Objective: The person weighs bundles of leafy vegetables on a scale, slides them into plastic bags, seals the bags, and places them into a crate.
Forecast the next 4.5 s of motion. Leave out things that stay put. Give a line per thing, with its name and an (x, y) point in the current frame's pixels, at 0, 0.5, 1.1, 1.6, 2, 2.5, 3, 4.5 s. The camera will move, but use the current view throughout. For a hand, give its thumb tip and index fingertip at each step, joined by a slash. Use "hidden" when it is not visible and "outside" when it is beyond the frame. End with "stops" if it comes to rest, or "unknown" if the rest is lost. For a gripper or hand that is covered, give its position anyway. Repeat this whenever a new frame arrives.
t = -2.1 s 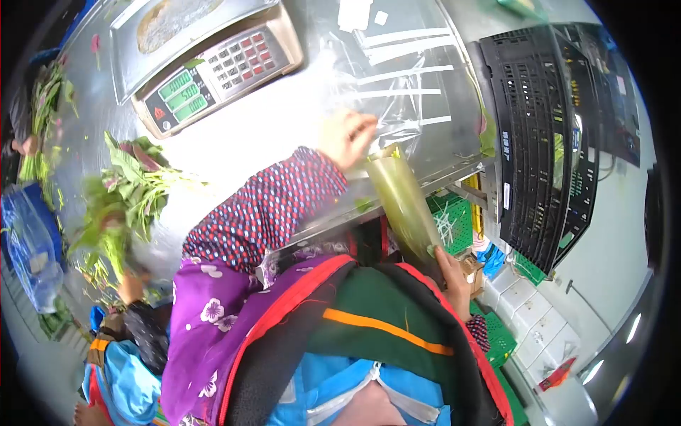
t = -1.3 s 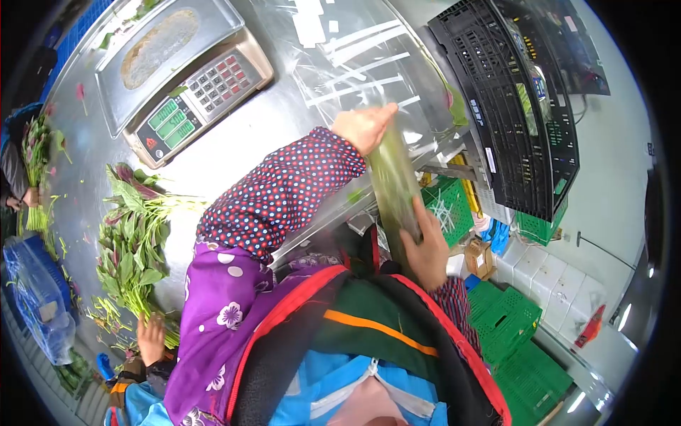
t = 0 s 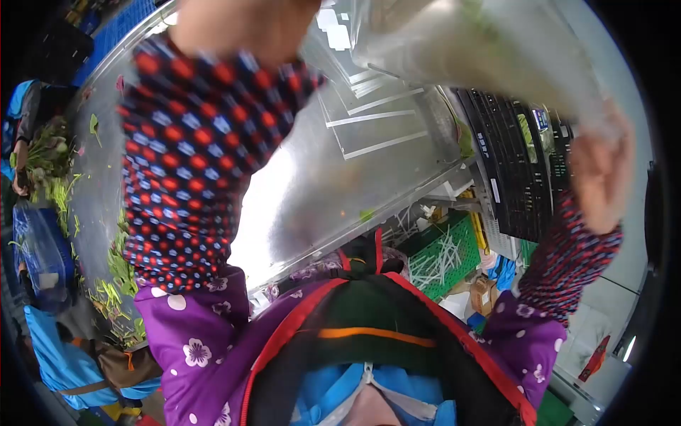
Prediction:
translucent yellowish plastic sheet: (468, 45) (458, 97) (430, 82) (420, 77) stops
bunch of green and purple leafy vegetables: (473, 32) (439, 103) (454, 76) (371, 111) (367, 121) (370, 140) (366, 129) (348, 180)
clear plastic bag with label: (473, 43) (456, 82) (486, 67) (373, 134) (366, 144) (372, 156) (366, 147) (349, 185)
white adhesive backing strip: hidden (504, 66) (561, 32) (377, 217) (377, 216) (385, 230) hidden hidden
right hand: (613, 112)/(604, 125) (558, 132)/(542, 111) (621, 112)/(620, 98) (395, 135)/(396, 127) (329, 218)/(329, 212) (363, 253)/(364, 252) (408, 326)/(409, 320) (415, 222)/(410, 220)

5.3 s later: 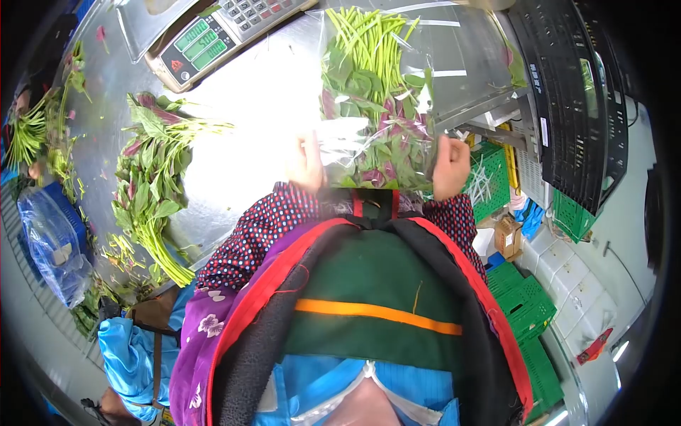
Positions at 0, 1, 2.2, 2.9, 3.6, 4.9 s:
bunch of green and purple leafy vegetables: (376, 98) (435, 71) hidden hidden hidden hidden
clear plastic bag with label: (377, 101) (435, 79) hidden hidden hidden hidden
large bunch of leafy vegetables: (152, 211) (152, 211) (152, 211) (143, 214) hidden outside
small bunch of leafy vegetables: (170, 121) (170, 121) (170, 121) (155, 139) (269, 64) (154, 177)
left hand: (315, 139)/(315, 144) outside (357, 105)/(350, 97) (173, 258)/(152, 257) (80, 31)/(57, 46) (183, 157)/(185, 158)
right hand: (445, 143)/(447, 142) (461, 129)/(444, 105) unknown

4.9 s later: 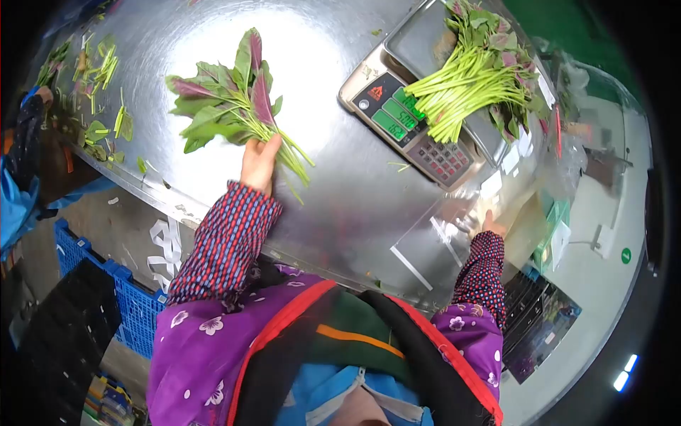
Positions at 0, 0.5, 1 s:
translucent yellowish plastic sheet: (518, 227) (448, 237) (418, 245)
large bunch of leafy vegetables: (476, 77) (476, 77) (484, 66)
left hand: (275, 138)/(264, 129) (429, 95)/(423, 57) (462, 73)/(461, 67)
right hand: (487, 212)/(504, 230) (496, 209)/(500, 205) (481, 126)/(493, 121)

